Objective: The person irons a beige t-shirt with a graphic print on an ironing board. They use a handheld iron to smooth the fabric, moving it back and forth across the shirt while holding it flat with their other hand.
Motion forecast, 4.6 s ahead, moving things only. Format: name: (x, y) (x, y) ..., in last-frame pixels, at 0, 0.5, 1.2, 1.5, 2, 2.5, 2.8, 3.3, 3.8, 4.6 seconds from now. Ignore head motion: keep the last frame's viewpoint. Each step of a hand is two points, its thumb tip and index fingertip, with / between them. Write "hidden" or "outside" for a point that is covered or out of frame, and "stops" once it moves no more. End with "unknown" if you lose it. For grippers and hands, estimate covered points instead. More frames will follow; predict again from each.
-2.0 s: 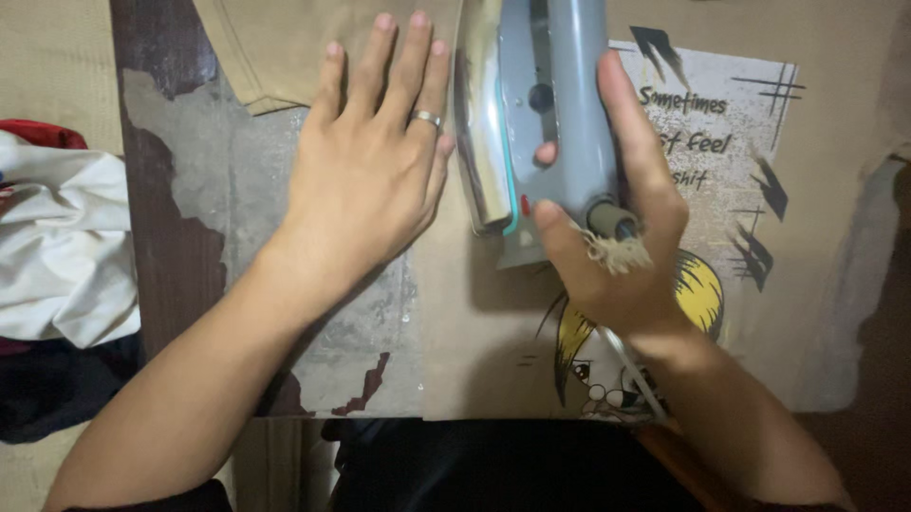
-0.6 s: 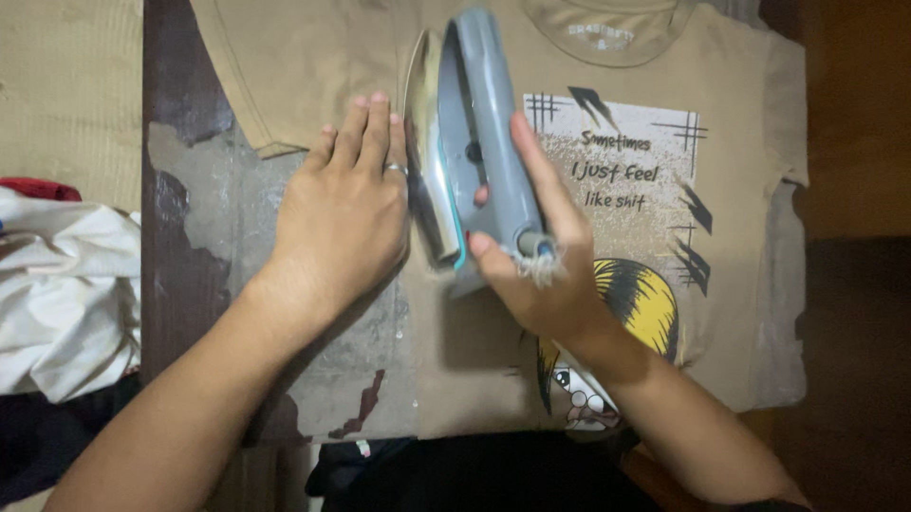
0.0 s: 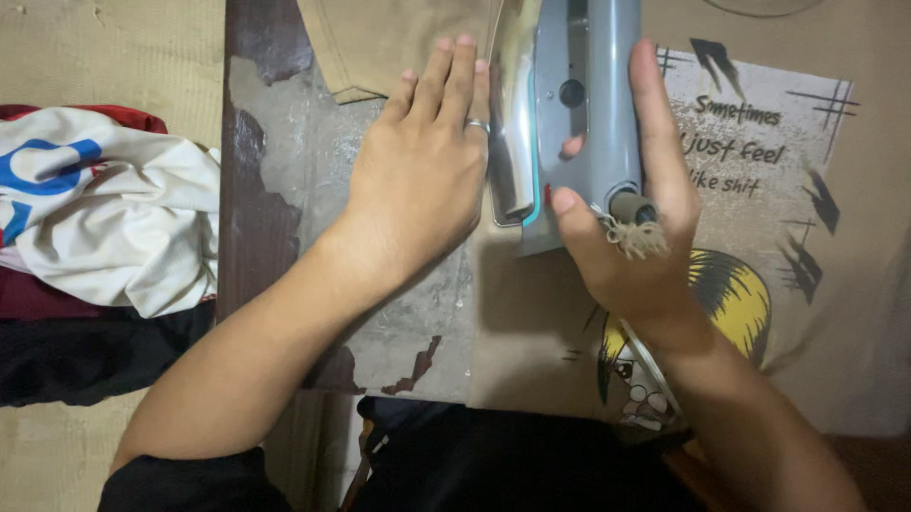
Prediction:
grey-blue clothes iron: (569, 100) (582, 100) (653, 118) (677, 139) (735, 121) (775, 136) (788, 115) (812, 120) (782, 184) hidden
left hand: (461, 155)/(465, 75) (482, 154)/(482, 65) (533, 174)/(545, 84) (540, 175)/(552, 89) (606, 160)/(623, 69) (653, 155)/(686, 62) (667, 166)/(703, 63) (684, 180)/(711, 76) (697, 357)/(706, 322) (688, 423)/(789, 412)
right hand: (564, 191)/(645, 61) (585, 197)/(660, 65) (663, 189)/(739, 77) (686, 217)/(770, 117) (750, 207)/(856, 87) (796, 210)/outside (811, 200)/outside (832, 205)/outside (741, 369)/(789, 321) (704, 424)/(777, 370)

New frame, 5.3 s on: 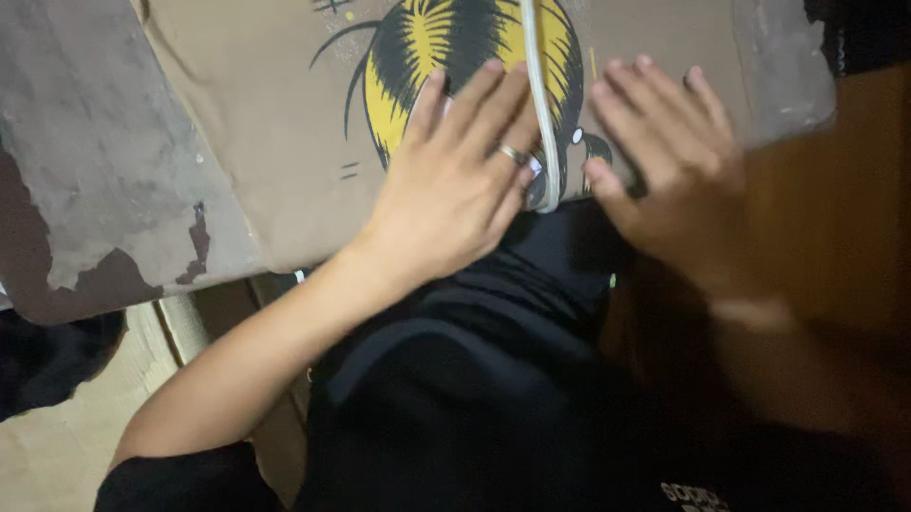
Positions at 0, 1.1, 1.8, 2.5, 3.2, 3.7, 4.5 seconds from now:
left hand: (525, 176)/(541, 96) outside outside outside outside outside outside
right hand: (582, 158)/(595, 89) outside outside outside outside outside outside

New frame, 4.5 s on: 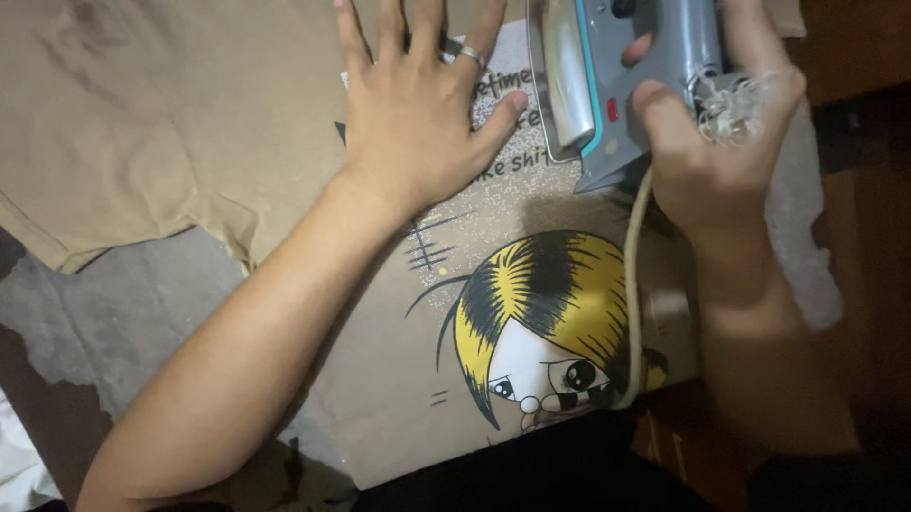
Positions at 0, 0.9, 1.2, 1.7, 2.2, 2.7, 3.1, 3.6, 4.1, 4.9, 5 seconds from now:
grey-blue clothes iron: (623, 43) (700, 35) (728, 37) (747, 35) (679, 10) (633, 14) (598, 25) (539, 73) (479, 96) (397, 133) (390, 142)
left hand: (516, 100)/outside (540, 130)/(536, 22) (542, 129)/(538, 20) (541, 127)/(538, 16) (540, 128)/(536, 17) (518, 106)/(503, 14) (497, 98)/(477, 3) (403, 139)/(367, 45) (335, 178)/(285, 86) (310, 193)/(257, 104) (310, 197)/(256, 106)
right hand: (661, 90)/outside (738, 81)/outside (760, 83)/(783, 0) (780, 93)/outside (722, 87)/outside (674, 92)/outside (647, 88)/outside (585, 137)/outside (536, 172)/(549, 14) (460, 212)/(459, 62) (451, 220)/(443, 74)

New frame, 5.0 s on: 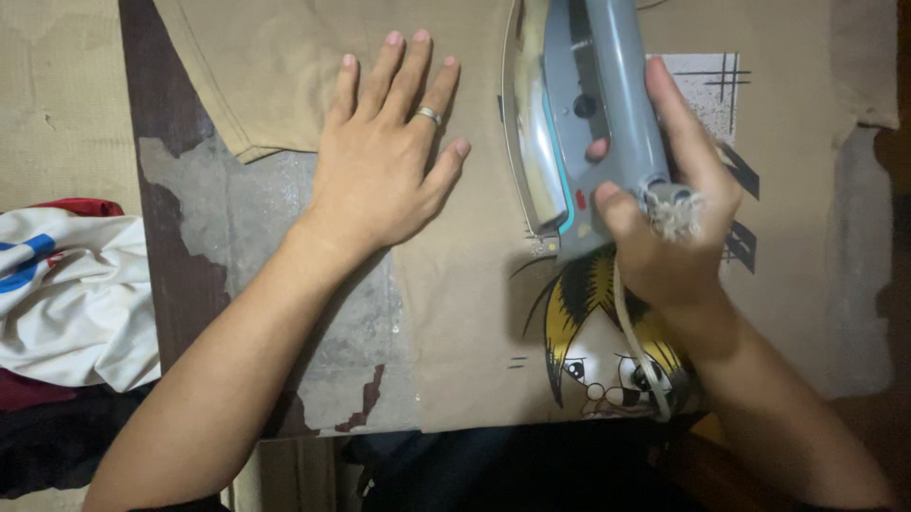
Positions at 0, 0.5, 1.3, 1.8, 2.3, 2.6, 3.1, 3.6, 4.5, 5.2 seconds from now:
grey-blue clothes iron: (581, 110) (524, 116) (459, 92) (438, 103) (429, 113) (432, 102) (436, 103) (450, 105) (507, 92) (576, 80)
left hand: (459, 151)/(447, 62) (440, 146)/(419, 58) (386, 163)/(379, 88) (380, 165)/(367, 86) (377, 164)/(361, 88) (378, 166)/(360, 90) (382, 167)/(364, 91) (389, 173)/(376, 95) (395, 171)/(388, 94) (495, 138)/(491, 48)
right hand: (612, 187)/(651, 63) (559, 186)/(587, 60) (479, 192)/(523, 32) (454, 214)/(501, 55) (438, 217)/(483, 53) (452, 198)/(497, 46) (454, 194)/(499, 46) (467, 192)/(513, 48) (529, 175)/(569, 28) (594, 177)/(658, 46)

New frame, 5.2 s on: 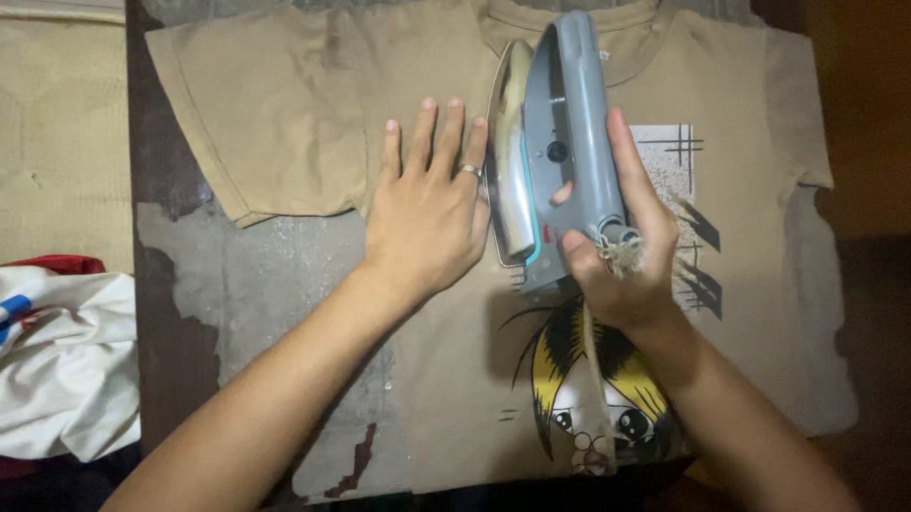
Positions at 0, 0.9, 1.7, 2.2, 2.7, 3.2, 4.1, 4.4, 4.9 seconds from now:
grey-blue clothes iron: (555, 154) (589, 161) (588, 154) (592, 157) (595, 154) (602, 161) (611, 159) (607, 155) (602, 160)
left hand: (482, 198)/(476, 120) (504, 206)/(499, 129) stops
right hand: (575, 239)/(624, 126) (597, 242)/(652, 130) (601, 236)/(657, 125) (602, 242)/(655, 127) (606, 239)/(661, 117) (613, 244)/(669, 124) (625, 243)/(680, 126) (623, 240)/(673, 116) (615, 243)/(668, 124)

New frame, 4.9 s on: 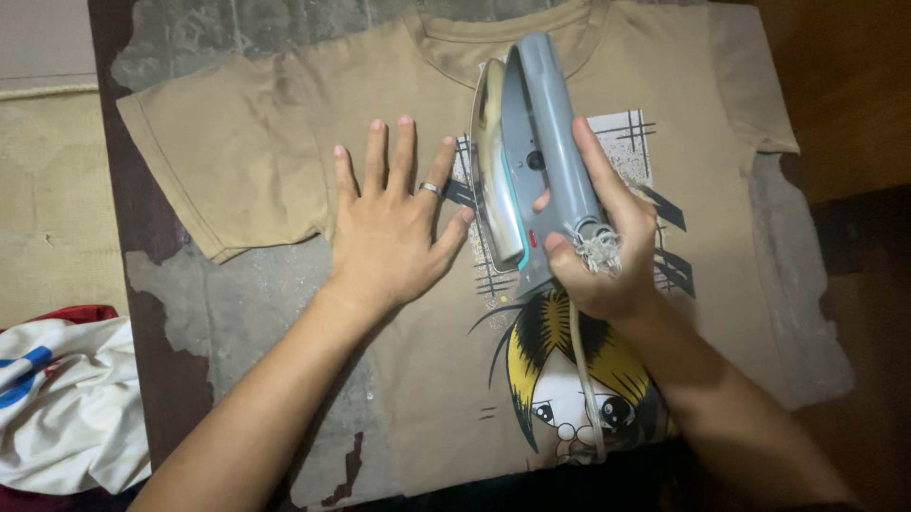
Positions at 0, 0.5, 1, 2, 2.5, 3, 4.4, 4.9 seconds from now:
grey-blue clothes iron: (535, 164) (530, 162) (513, 159) (437, 185) (408, 187) (378, 194) (364, 192) (372, 195)
left hand: (468, 216)/(447, 138) (468, 216)/(448, 139) (445, 209)/(430, 140) (376, 233)/(359, 161) (355, 238)/(336, 167) (343, 236)/(317, 164) (332, 240)/(307, 170) (333, 239)/(313, 171)
right hand: (561, 239)/(588, 123) (555, 236)/(581, 118) (542, 232)/(561, 116) (479, 264)/(475, 136) (454, 268)/(446, 142) (408, 264)/(425, 144) (397, 264)/(402, 141) (418, 266)/(410, 142)

